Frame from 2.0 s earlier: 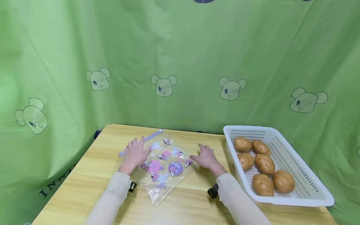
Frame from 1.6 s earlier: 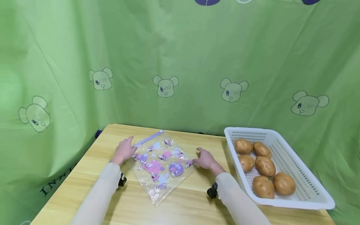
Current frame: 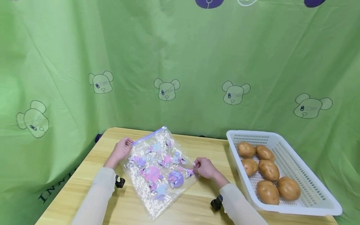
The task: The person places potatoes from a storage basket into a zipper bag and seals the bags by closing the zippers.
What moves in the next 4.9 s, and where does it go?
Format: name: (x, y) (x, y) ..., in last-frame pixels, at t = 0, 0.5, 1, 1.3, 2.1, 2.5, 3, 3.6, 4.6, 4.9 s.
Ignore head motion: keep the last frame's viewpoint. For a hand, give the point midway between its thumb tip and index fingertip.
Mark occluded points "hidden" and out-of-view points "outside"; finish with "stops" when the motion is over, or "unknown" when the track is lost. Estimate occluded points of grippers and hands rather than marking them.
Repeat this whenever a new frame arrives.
clear printed zipper bag with purple zipper: (159, 169) (161, 168) (168, 167) (171, 168) (179, 168) (180, 168) (178, 165) (171, 164) (170, 170) (169, 171)
left hand: (142, 144) (146, 139) (155, 137) (159, 137) (168, 137) (164, 135) (158, 131) (159, 131) (168, 129) (170, 127)
right hand: (202, 168) (203, 173) (197, 144) (196, 134) (202, 126) (206, 127) (209, 127) (210, 132) (197, 144) (198, 149)

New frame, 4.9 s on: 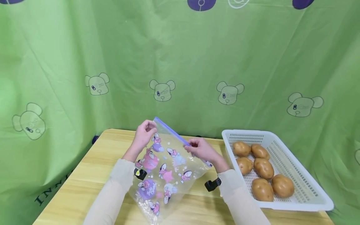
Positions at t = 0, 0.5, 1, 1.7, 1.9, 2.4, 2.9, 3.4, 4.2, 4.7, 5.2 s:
clear printed zipper bag with purple zipper: (165, 170) (162, 169) (168, 165) (167, 167) (167, 167) (166, 167) (165, 165) (164, 165) (166, 164) (169, 162) (170, 161)
left hand: (166, 127) (167, 124) (178, 136) (185, 142) (187, 144) (186, 146) (187, 145) (185, 143) (184, 143) (185, 145) (183, 148)
right hand: (194, 148) (194, 152) (195, 151) (192, 156) (191, 157) (190, 160) (192, 161) (191, 158) (193, 157) (200, 155) (202, 153)

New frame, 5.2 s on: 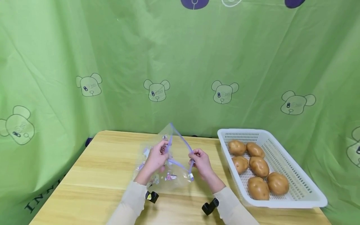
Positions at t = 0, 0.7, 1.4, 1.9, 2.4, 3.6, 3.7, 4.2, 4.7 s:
clear printed zipper bag with purple zipper: (165, 162) (164, 161) (164, 160) (163, 158) (164, 160) (158, 166) stops
left hand: (178, 149) (171, 148) (165, 145) (159, 142) (159, 143) (169, 146) stops
right hand: (198, 153) (200, 149) (202, 148) (202, 147) (203, 148) (202, 149) (207, 146) (235, 145) (242, 156)

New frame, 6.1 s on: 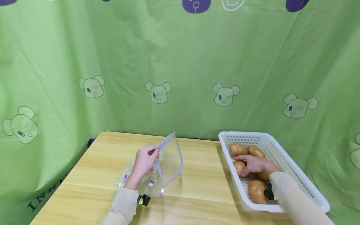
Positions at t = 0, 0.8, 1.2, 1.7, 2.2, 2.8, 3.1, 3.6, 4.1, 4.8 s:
clear printed zipper bag with purple zipper: (155, 169) (155, 170) (156, 170) (156, 169) (156, 169) (160, 169) (161, 168) (163, 168) stops
brown potato: (240, 168) (242, 159) (243, 151) (230, 146) (210, 148) (187, 159) (185, 162) (182, 167) (180, 169) (177, 168)
left hand: (169, 149) (170, 149) (170, 150) (171, 150) (172, 149) (177, 149) (178, 149) (179, 149) (179, 148) (178, 146)
right hand: (244, 166) (248, 158) (249, 151) (233, 141) (216, 144) (195, 155) (192, 158) (191, 164) (186, 168) (186, 165)

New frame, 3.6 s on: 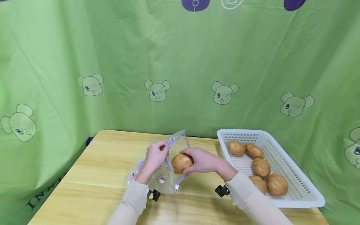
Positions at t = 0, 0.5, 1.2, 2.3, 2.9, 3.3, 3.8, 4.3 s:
brown potato: (182, 164) (179, 166) (176, 165) (168, 168) stops
right hand: (190, 162) (186, 165) (186, 163) (216, 156) (246, 167) (257, 173) (258, 179) (258, 181)

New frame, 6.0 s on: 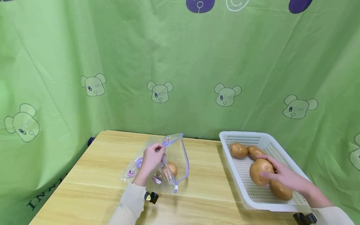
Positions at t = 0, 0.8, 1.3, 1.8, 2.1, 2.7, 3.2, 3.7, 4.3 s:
clear printed zipper bag with purple zipper: (159, 166) (161, 167) (161, 167) (162, 166) (162, 166) (165, 164) (169, 163) stops
large brown potato: (262, 172) (224, 157) (204, 155) (189, 156) (184, 158) (180, 158) (179, 159) (179, 161) (174, 166)
left hand: (175, 148) (176, 147) (176, 147) (177, 147) (177, 147) (178, 146) (180, 144) stops
right hand: (265, 163) (230, 150) (210, 148) (197, 151) (192, 153) (188, 155) (187, 156) (187, 158) (192, 157)

